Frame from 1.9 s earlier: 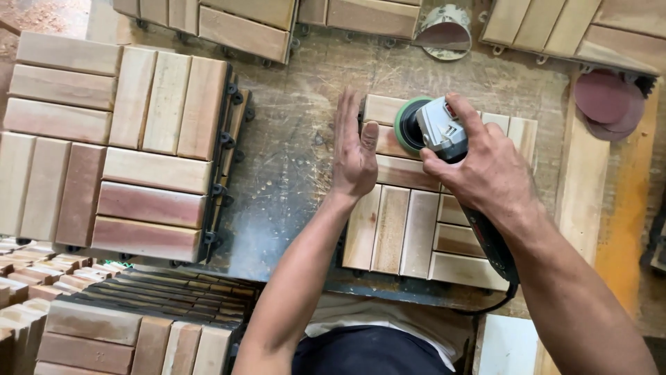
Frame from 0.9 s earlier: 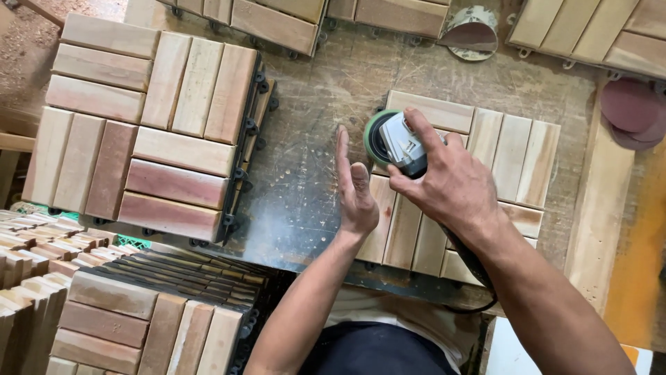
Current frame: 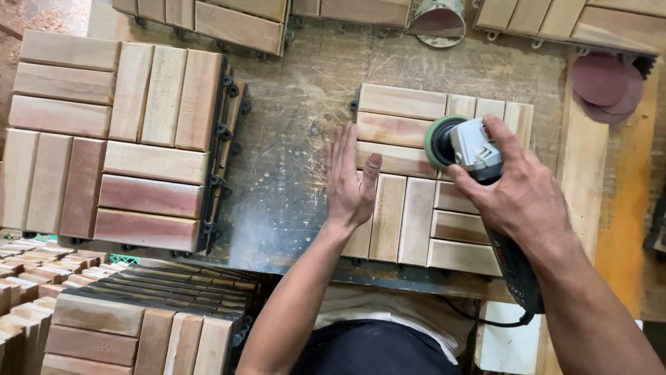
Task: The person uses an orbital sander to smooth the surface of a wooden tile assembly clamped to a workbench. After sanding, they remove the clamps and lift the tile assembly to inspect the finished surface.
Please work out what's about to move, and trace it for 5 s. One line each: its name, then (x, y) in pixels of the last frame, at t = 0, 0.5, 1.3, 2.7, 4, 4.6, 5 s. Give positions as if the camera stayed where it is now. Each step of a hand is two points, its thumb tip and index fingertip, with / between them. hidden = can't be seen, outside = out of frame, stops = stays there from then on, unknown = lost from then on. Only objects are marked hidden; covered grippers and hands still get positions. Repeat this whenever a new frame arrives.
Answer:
orbital sander with green pad: (496, 208) (456, 178) (471, 162) (504, 247) (596, 246) (557, 269) (563, 255)
left hand: (372, 159)/(351, 124) (363, 156)/(339, 123) (379, 157)/(346, 124) (370, 225)/(340, 186) (411, 222)/(390, 175) (411, 224)/(389, 181) (413, 235)/(361, 175)
right hand: (455, 169)/(489, 117) (410, 136)/(442, 88) (430, 115)/(465, 70) (458, 206)/(492, 150) (575, 189)/(633, 157) (556, 233)/(569, 212) (553, 245)/(536, 216)

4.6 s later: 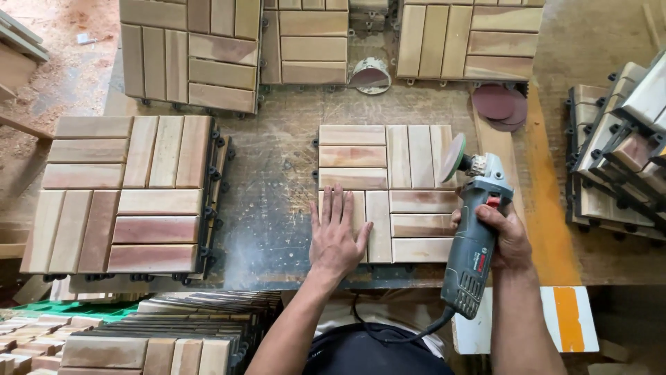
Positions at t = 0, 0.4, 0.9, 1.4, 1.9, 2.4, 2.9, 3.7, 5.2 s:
orbital sander with green pad: (477, 229) (486, 223) (497, 210) (489, 194) (481, 198) (473, 166) stops
wooden slat deck tile: (388, 190) (390, 189) (391, 190) (389, 189) (375, 175) (377, 170) (376, 171) (374, 177) (370, 180)
left hand: (374, 224)/(351, 192) (377, 234)/(328, 189) (361, 277)/(338, 199) (352, 271)/(331, 198) (347, 258)/(318, 187) (344, 253)/(317, 182) (354, 255)/(313, 186) (305, 205)/(287, 188) (331, 209)/(293, 184)
right hand: (474, 205)/(482, 190) (482, 220)/(468, 202) (508, 203)/(473, 197) (504, 183)/(463, 184) (463, 220)/(481, 207) (463, 181)/(489, 158) (411, 215)/(443, 194) (452, 210)/(443, 181) (449, 221)/(442, 198)

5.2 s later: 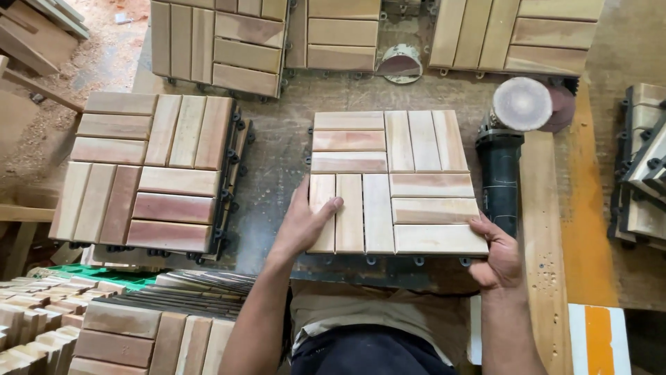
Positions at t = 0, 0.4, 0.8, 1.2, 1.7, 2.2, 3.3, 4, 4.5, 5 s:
wooden slat deck tile: (388, 173) (393, 157) (391, 160) (386, 168) (382, 165) (384, 165) (381, 162) (388, 165) stops
folded sandpaper piece: (399, 66) (399, 66) (399, 66) (399, 66) (399, 66) (399, 66) (405, 121) (396, 136) (392, 100) (398, 188)
left hand: (344, 201)/(308, 172) (319, 205)/(296, 173) (321, 207)/(298, 175) (331, 206)/(304, 179) (339, 202)/(306, 180) (358, 186)/(317, 164) (358, 179)/(323, 159) (363, 139)/(346, 118) stops
right hand: (470, 223)/(465, 198) (513, 202)/(491, 184) (501, 210)/(482, 193) (457, 221)/(456, 199) (434, 218)/(458, 203) (423, 169)/(431, 152) (408, 136)/(421, 115) (393, 137)/(396, 122) (384, 100)/(391, 87) (389, 181)/(391, 169)

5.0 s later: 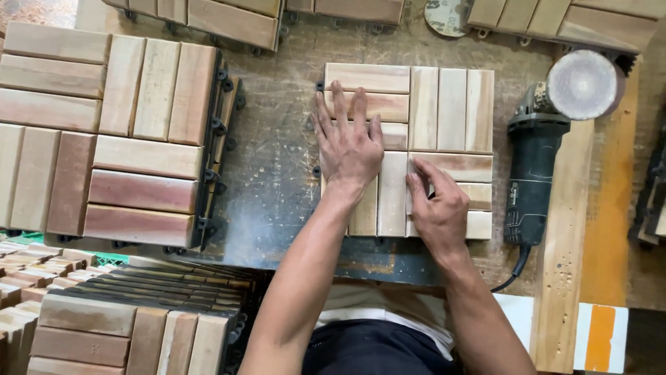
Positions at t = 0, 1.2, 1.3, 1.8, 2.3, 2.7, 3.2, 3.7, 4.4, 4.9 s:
wooden slat deck tile: (408, 152) (414, 163) stops
folded sandpaper piece: (420, 182) (437, 166) (439, 152) (433, 80) (423, 194) (427, 236) (430, 100) (416, 237) (439, 87) (418, 240)
left hand: (379, 116)/(361, 90) (387, 119)/(368, 97) (387, 121)/(367, 98) (397, 140)/(358, 110) (393, 136)/(357, 109) (388, 140)/(357, 107) (392, 134)/(359, 110) (390, 135)/(362, 108) (411, 127)/(404, 93) (422, 119)/(398, 76)
right hand: (411, 174)/(414, 159) (439, 165)/(448, 151) (439, 146)/(452, 131) (433, 72)/(442, 66) (418, 188)/(426, 183) (423, 230)/(433, 217) (428, 87)/(438, 85) (409, 231)/(422, 222) (430, 75)/(441, 80) (411, 235)/(421, 229)

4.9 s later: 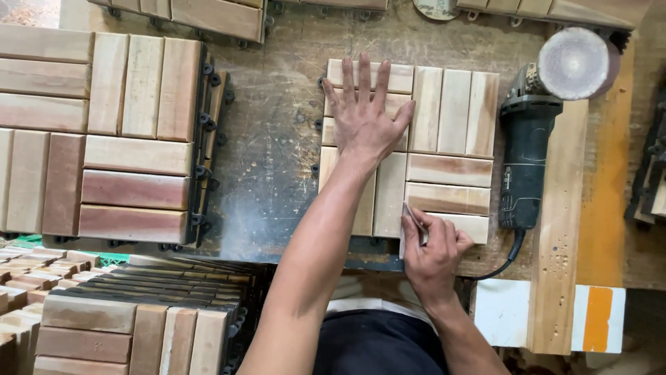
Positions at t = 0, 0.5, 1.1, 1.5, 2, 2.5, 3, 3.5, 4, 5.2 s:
wooden slat deck tile: (408, 153) (407, 151) (406, 153) (405, 153) (391, 146) (353, 140) (394, 158) (398, 150) (399, 150) (361, 146)
folded sandpaper piece: (409, 224) (415, 163) (416, 155) (417, 259) (439, 244) (351, 276) (383, 255) (407, 99) (407, 171) (357, 283)
left hand: (412, 104)/(386, 61) (405, 150)/(389, 110) (398, 158)/(386, 123) (393, 164)/(377, 127) (363, 134)/(320, 105) (353, 87)/(328, 58) (414, 107)/(415, 75) (377, 113)/(344, 82) (377, 109)/(343, 78) (386, 92)/(353, 54)
right hand: (402, 220)/(412, 214) (407, 156)/(421, 153) (403, 148)/(418, 149) (412, 257)/(422, 243) (433, 243)/(439, 238) (344, 280)/(345, 274) (376, 253)/(377, 249) (405, 73)/(417, 74) (399, 157)/(403, 158) (351, 284)/(352, 282)

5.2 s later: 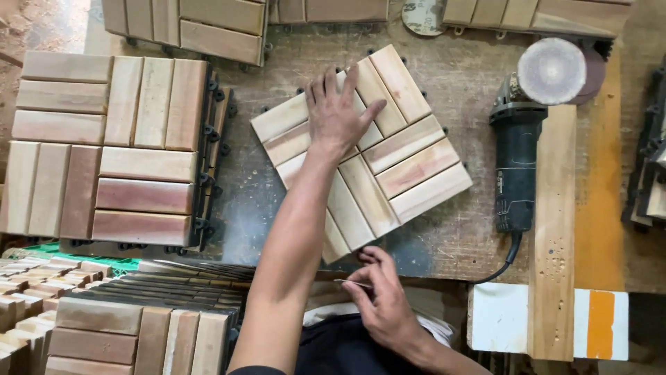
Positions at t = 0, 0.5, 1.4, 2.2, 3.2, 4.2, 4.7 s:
wooden slat deck tile: (361, 152) (374, 156) (405, 155) (405, 154) (386, 130) (388, 151) (387, 149)
folded sandpaper piece: (355, 283) (353, 258) (418, 103) (466, 229) (450, 73) (408, 153) (398, 121)
left hand: (384, 100)/(353, 66) (387, 128)/(370, 85) (385, 133)/(343, 104) (384, 172)/(342, 134) (368, 212)/(303, 164) (369, 151)/(321, 119) (365, 144)/(320, 118)
right hand: (349, 284)/(350, 283) (348, 257)/(349, 257) (410, 90)/(414, 94) (465, 213)/(476, 215) (441, 69)/(455, 69) (400, 131)/(408, 138) (387, 102)/(396, 111)

